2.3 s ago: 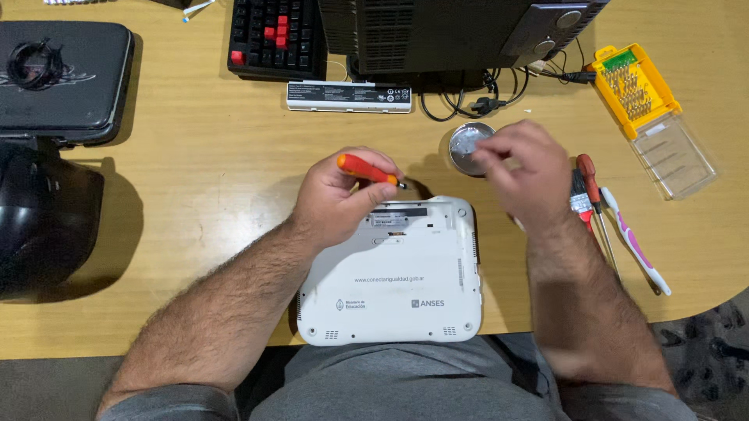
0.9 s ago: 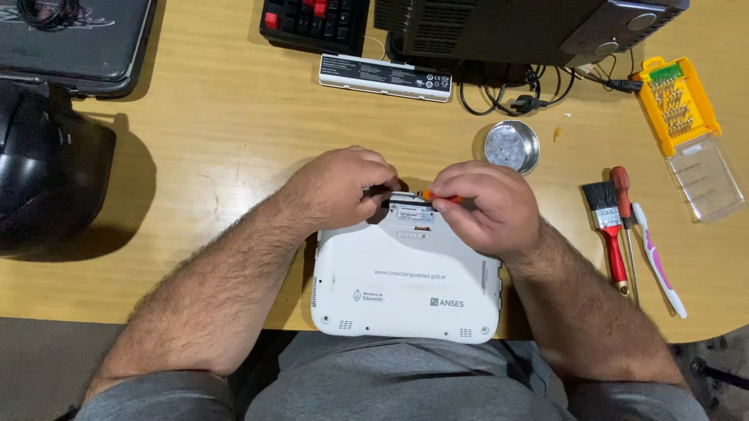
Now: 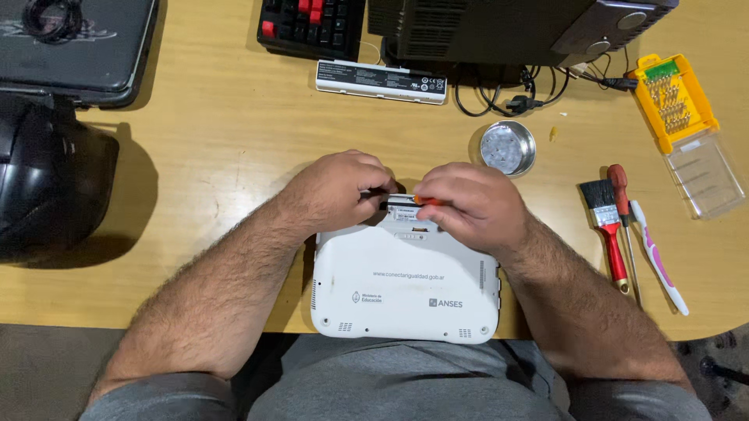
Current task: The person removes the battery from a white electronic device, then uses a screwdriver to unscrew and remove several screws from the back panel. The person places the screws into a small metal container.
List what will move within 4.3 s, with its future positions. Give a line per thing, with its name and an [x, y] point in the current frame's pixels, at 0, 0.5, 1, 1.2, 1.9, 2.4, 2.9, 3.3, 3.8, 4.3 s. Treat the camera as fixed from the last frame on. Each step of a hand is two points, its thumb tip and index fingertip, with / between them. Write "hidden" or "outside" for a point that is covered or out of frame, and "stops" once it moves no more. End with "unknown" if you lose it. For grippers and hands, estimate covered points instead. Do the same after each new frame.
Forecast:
red and orange screwdriver: [419, 200] [425, 195] [431, 199] [433, 201] [427, 201] [423, 202] [428, 199] [432, 198] stops
left hand: [381, 199]/[390, 194] [383, 200]/[389, 195] [416, 206]/[428, 202] [428, 209]/[420, 197] [418, 206]/[410, 191] [419, 205]/[403, 200] [417, 213]/[407, 204] [422, 211]/[411, 194] [421, 210]/[410, 193] [427, 209]/[407, 189]
right hand: [415, 209]/[413, 195] [427, 200]/[431, 186] [438, 208]/[411, 206] [424, 218]/[416, 193] [431, 206]/[418, 195] [426, 202]/[411, 191] [430, 209]/[418, 201] [424, 205]/[420, 190] [425, 206]/[422, 196] [421, 201]/[426, 189]

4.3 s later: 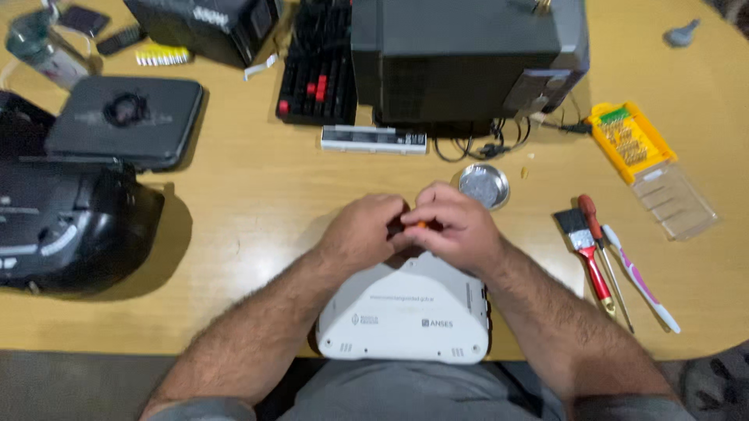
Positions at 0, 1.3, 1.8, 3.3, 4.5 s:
red and orange screwdriver: [419, 225] [370, 201] [363, 187] [381, 226] hidden
left hand: [414, 239]/[396, 223] [384, 210]/[381, 195] [373, 201]/[378, 185] [350, 228]/[358, 221] [368, 242]/[376, 227]
right hand: [404, 229]/[407, 219] [409, 215]/[409, 210] [502, 189]/[502, 183] [384, 230]/[384, 215] [383, 222]/[365, 224]

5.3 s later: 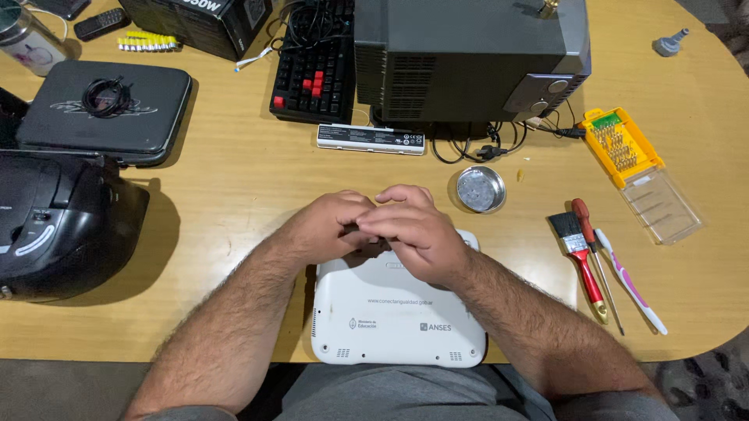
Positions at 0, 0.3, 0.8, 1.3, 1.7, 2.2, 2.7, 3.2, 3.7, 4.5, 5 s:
red and orange screwdriver: hidden hidden [375, 225] hidden hidden hidden [385, 228] [389, 227] [388, 227] [359, 211] [362, 213]
left hand: [379, 240]/[365, 235] [386, 246]/[371, 227] [380, 238]/[366, 227] [379, 242]/[367, 231] [385, 240]/[375, 234] [385, 247]/[372, 227] [379, 240]/[374, 226] [357, 218]/[366, 208] [386, 237]/[384, 228] [380, 225]/[377, 207] [384, 226]/[381, 212]
right hand: [381, 231]/[361, 230] [370, 244]/[374, 231] [372, 248]/[368, 239] [380, 236]/[367, 228] [381, 232]/[363, 226] [374, 240]/[370, 230] [376, 237]/[375, 209] [394, 227]/[389, 210] [395, 239]/[395, 209] [400, 221]/[401, 223] [499, 187]/[498, 183]

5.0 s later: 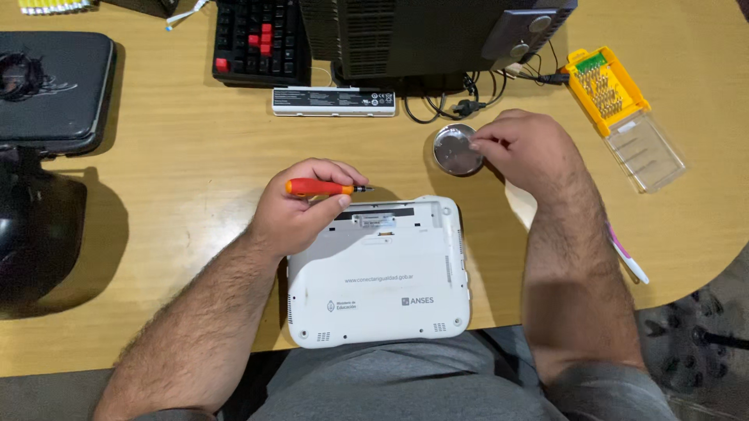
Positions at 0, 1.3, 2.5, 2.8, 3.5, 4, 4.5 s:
red and orange screwdriver: [328, 188] [504, 211] [483, 328] [468, 312] [452, 295] [446, 291] [444, 291]
left hand: [353, 200]/[349, 185] [376, 224]/[374, 203] [354, 203]/[364, 200] [339, 189]/[357, 185] [344, 199]/[354, 180] [403, 279]/[426, 267] [399, 277]/[418, 266]
right hand: [479, 145]/[478, 141] [498, 226]/[511, 194] [480, 343]/[488, 324] [463, 317]/[478, 305] [439, 307]/[456, 282] [464, 299]/[455, 297] [459, 300]/[454, 297]

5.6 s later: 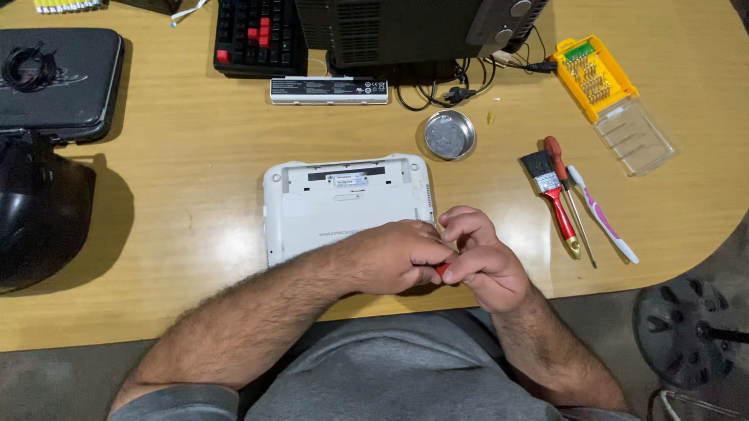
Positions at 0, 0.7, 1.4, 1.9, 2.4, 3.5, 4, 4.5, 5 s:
red and orange screwdriver: [441, 270] [434, 272] [440, 273] [442, 270] [439, 272] [441, 271] [458, 269] [426, 243] [380, 188]
left hand: [441, 283]/[445, 277] [442, 286]/[433, 277] [444, 284]/[439, 278] [443, 279]/[440, 275] [440, 282]/[440, 277] [415, 236]/[421, 229] [415, 229]/[421, 228] [432, 258]/[430, 244] [397, 201]/[398, 181]
right hand: [464, 276]/[444, 278] [452, 283]/[436, 276] [455, 287]/[436, 282] [460, 284]/[437, 281] [457, 289]/[436, 283] [452, 285]/[446, 272] [462, 279]/[470, 268] [422, 257]/[420, 250] [434, 222]/[439, 197]

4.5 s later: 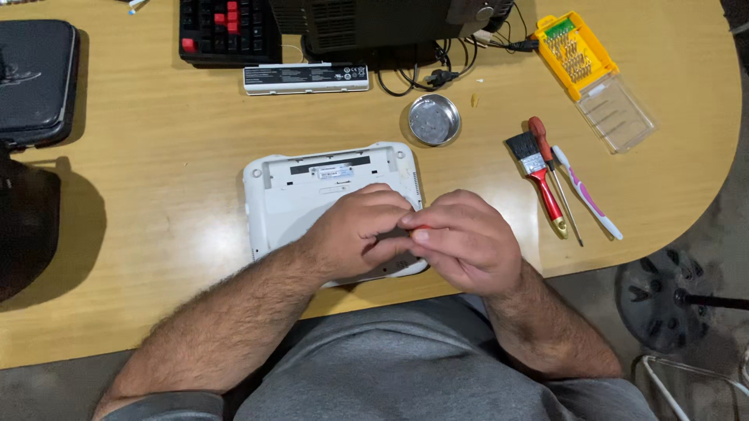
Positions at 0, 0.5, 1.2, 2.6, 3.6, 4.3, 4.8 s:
red and orange screwdriver: [415, 232] [366, 177] [362, 177] [410, 264] [392, 269] [316, 262] [280, 272]
left hand: [422, 247]/[420, 232] [384, 189]/[384, 169] [382, 189]/[383, 170] [349, 196]/[351, 197] [348, 195]/[350, 198] [244, 274]/[242, 252] [259, 287]/[256, 264]
right hand: [412, 246]/[411, 240] [423, 209]/[427, 184] [436, 178]/[434, 179] [421, 271]/[419, 255] [414, 282]/[391, 277] [336, 268]/[342, 255] [302, 286]/[292, 276]

